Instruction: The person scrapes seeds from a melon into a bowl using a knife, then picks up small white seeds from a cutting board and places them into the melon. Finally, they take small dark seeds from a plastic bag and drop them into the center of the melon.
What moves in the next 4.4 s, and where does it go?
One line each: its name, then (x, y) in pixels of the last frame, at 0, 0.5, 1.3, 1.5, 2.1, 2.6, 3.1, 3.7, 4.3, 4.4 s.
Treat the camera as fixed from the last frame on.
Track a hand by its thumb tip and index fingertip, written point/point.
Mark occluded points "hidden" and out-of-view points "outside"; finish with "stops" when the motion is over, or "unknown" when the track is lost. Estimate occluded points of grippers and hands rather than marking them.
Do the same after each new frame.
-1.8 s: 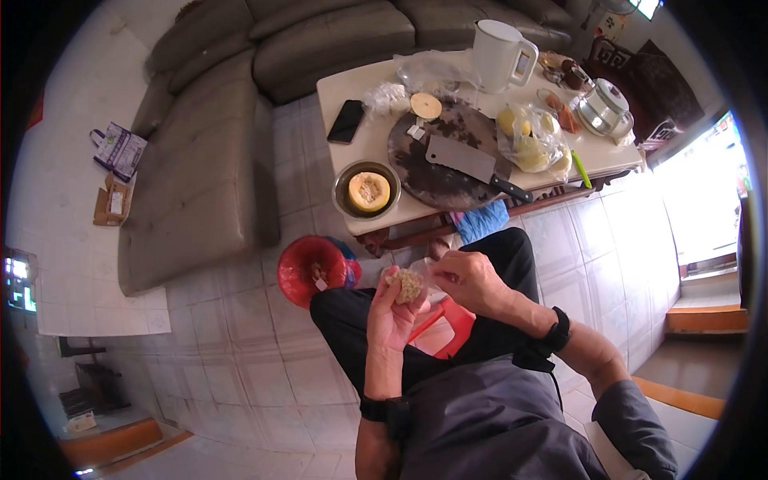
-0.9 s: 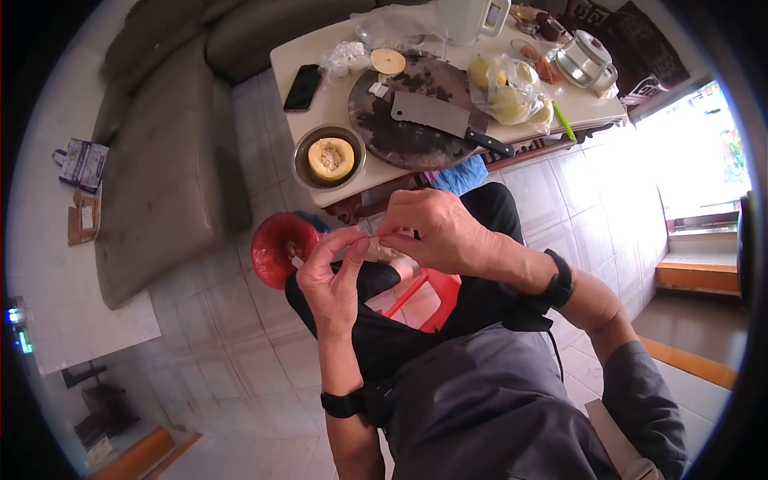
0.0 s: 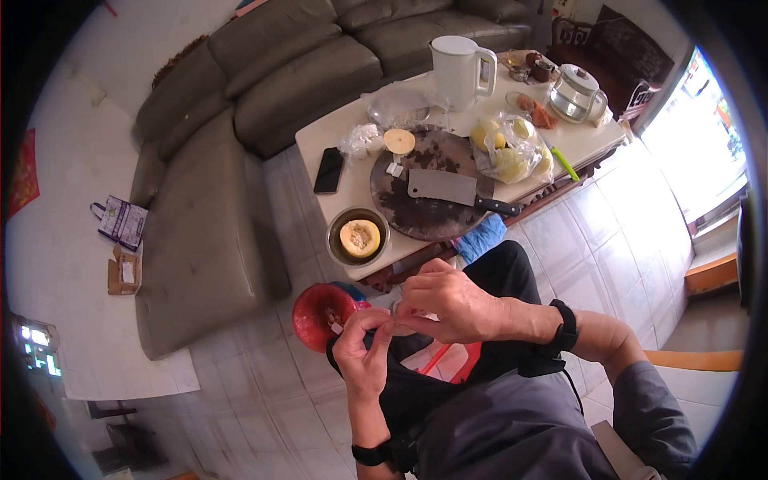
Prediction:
small clear bag of pale seeds: (397, 324) (393, 321) (364, 201) (364, 178) (353, 178) stops
small clear bag of dark seeds: hidden hidden hidden hidden hidden (419, 91) (408, 303) (410, 318) (409, 333) (408, 330)
left hand: (392, 321)/(387, 321) (384, 320)/(375, 321) (303, 316)/(307, 315) (321, 320)/(335, 307) (320, 313)/(337, 292) (324, 307)/(339, 288) (401, 309)/(399, 298) (416, 330)/(407, 313) (391, 335)/(388, 330) (393, 335)/(390, 331)
right hand: (408, 327)/(409, 317) (406, 317)/(406, 307) (356, 185)/(360, 185) (349, 170)/(353, 171) (438, 119)/(437, 102) (426, 83)/(431, 82) (393, 287)/(399, 289) (411, 323)/(402, 318) (432, 320)/(424, 312) (429, 324)/(421, 314)

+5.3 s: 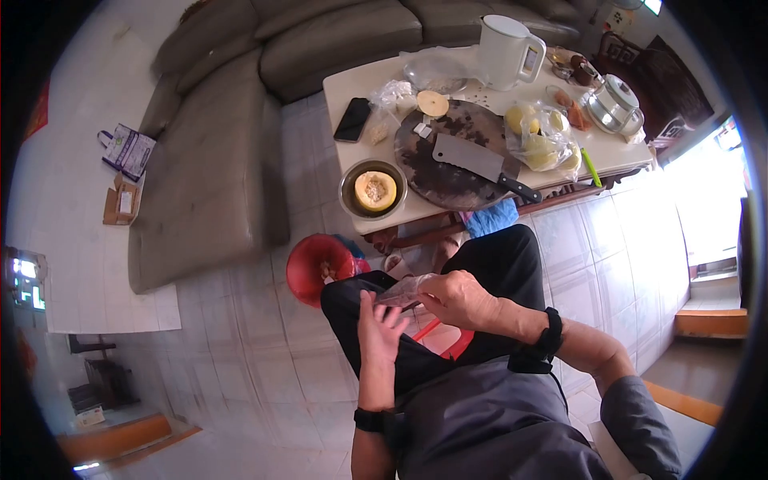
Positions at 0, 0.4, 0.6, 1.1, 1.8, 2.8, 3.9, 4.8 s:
small clear bag of dark seeds: (403, 292) (390, 300) (393, 303) (387, 283) (375, 264) (377, 242) stops
left hand: (359, 293)/(379, 290) (364, 286)/(380, 281) (368, 290)/(382, 285) (367, 275)/(386, 266) (359, 254)/(372, 249) (352, 241)/(363, 228) (354, 240)/(365, 232) (357, 237)/(373, 228)
right hand: (427, 303)/(427, 297) (416, 324)/(410, 318) (408, 309)/(408, 303) (393, 289)/(399, 286) (381, 272)/(385, 267) (376, 188)/(373, 184) (364, 198)/(359, 196) (384, 249)/(383, 245)

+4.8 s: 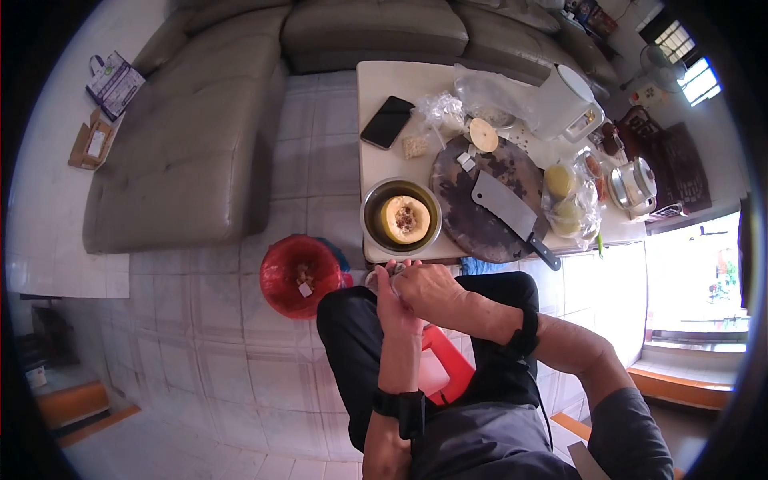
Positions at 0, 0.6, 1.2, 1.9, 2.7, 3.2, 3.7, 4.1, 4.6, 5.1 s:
right hand: (409, 294)/(409, 290) (402, 289)/(402, 283) (415, 229)/(412, 221) (409, 214)/(406, 206) (416, 221)/(414, 218) (410, 222)/(408, 216) (412, 288)/(410, 285) (404, 295)/(407, 292) (408, 235)/(406, 231) (412, 215)/(411, 208)

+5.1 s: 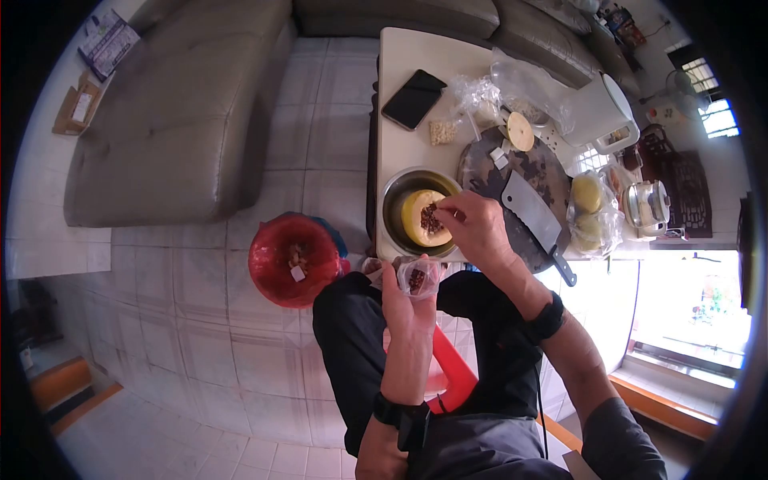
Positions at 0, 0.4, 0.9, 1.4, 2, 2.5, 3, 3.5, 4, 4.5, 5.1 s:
small clear bag of dark seeds: (418, 278) (418, 279) (418, 281) (417, 281) (413, 282) (411, 283) (416, 318) (436, 333) (427, 311) (421, 285) (423, 286)
left hand: (382, 262)/(403, 252) (382, 263)/(402, 253) (383, 264)/(403, 253) (383, 265)/(402, 255) (378, 266)/(398, 256) (375, 268)/(397, 258) (378, 298)/(400, 289) (414, 320)/(433, 313) (412, 291)/(441, 276) (393, 265)/(417, 253) (389, 267)/(410, 257)
right hand: (442, 217)/(442, 208) (445, 222)/(445, 218) (444, 227)/(441, 221) (446, 239)/(438, 235) (441, 242)/(433, 236) (450, 234)/(443, 226) (463, 329)/(463, 324) (462, 365)/(465, 354) (443, 332)/(441, 316) (449, 287)/(449, 282) (454, 226)/(454, 222)

